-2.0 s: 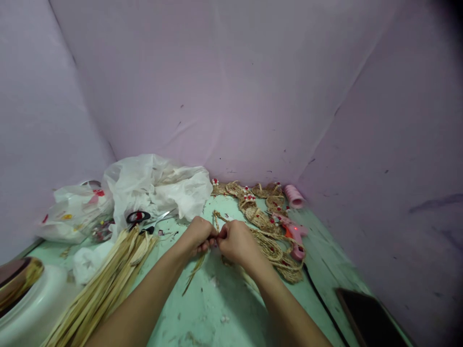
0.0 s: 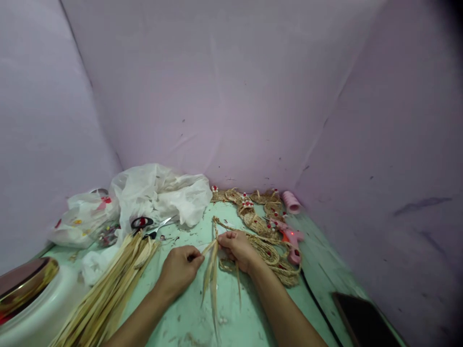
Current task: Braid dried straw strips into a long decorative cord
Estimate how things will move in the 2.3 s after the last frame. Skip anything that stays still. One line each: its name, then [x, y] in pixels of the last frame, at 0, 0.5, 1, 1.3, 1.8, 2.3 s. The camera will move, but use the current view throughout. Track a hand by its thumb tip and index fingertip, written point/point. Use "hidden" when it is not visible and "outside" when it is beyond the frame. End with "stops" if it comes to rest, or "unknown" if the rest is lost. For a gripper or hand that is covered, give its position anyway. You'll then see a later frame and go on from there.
left hand: [202, 257]/[201, 265] [199, 261]/[199, 268] [196, 264]/[197, 271] [208, 245]/[206, 243] [208, 245]/[200, 246] [223, 259]/[221, 260]

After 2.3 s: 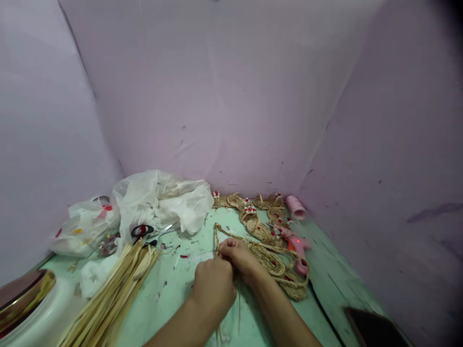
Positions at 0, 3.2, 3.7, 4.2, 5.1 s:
right hand: [220, 252]/[221, 252] [227, 237]/[231, 237] [226, 252]/[225, 250] [228, 246]/[229, 250] [225, 253]/[223, 255]

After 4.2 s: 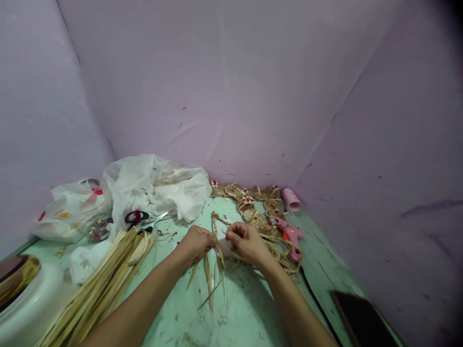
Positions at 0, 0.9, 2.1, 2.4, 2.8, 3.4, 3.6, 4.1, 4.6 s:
right hand: [227, 235]/[227, 238] [222, 241]/[220, 243] [223, 243]/[222, 252] [223, 242]/[222, 246] [222, 252]/[218, 255] [223, 254]/[213, 259] [225, 249]/[217, 250] [217, 244]/[220, 246] [230, 246]/[232, 248]

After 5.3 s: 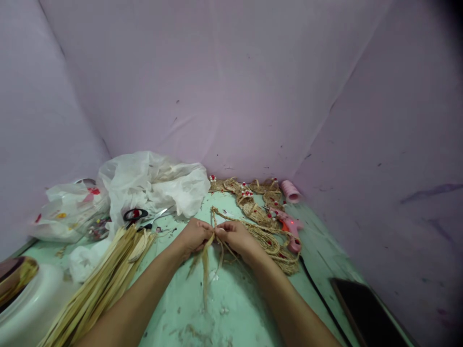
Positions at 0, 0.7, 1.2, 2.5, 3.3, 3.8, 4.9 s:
right hand: [216, 231]/[215, 237] [219, 239]/[218, 239] [220, 234]/[221, 242] [227, 236]/[228, 240] [225, 232]/[226, 237] [223, 238]/[222, 244] [223, 241]/[216, 244]

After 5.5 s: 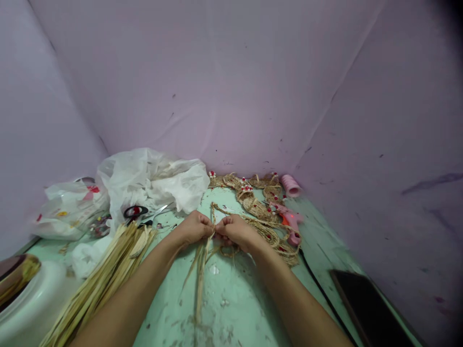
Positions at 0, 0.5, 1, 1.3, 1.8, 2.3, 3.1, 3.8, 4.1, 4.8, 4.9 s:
left hand: [210, 234]/[210, 236] [207, 235]/[204, 240] [218, 241]/[215, 247] [215, 228]/[217, 232] [215, 234]/[214, 238] [214, 236]/[215, 239] [214, 233]/[210, 236] [206, 240]/[208, 245] [213, 243]/[209, 242] [220, 252]/[219, 250] [217, 254]/[215, 255]
right hand: [217, 232]/[217, 234] [216, 233]/[217, 234] [218, 233]/[218, 234] [216, 229]/[219, 234] [220, 233]/[219, 234] [227, 231]/[226, 233] [228, 225]/[225, 228] [217, 237]/[216, 237] [215, 235]/[216, 235] unknown

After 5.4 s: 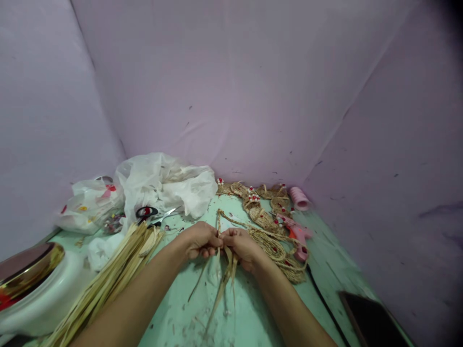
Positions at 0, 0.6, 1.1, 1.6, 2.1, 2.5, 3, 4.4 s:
braided straw cord with loose ends: [219, 239] [219, 239] [219, 242] [218, 244] [218, 242] [217, 244] [220, 234] [218, 252]
left hand: [222, 246]/[223, 246] [221, 242]/[223, 246] [218, 245]/[215, 245] [217, 242]/[211, 242] [216, 242]/[212, 243] [212, 247]/[212, 248] [226, 258]/[225, 259] [217, 253]/[209, 255]
right hand: [220, 241]/[221, 244] [219, 241]/[222, 245] [225, 244]/[225, 249] [222, 251]/[222, 256] [219, 241]/[219, 244] [222, 246]/[222, 248] [224, 247]/[224, 245] [227, 253]/[226, 260]

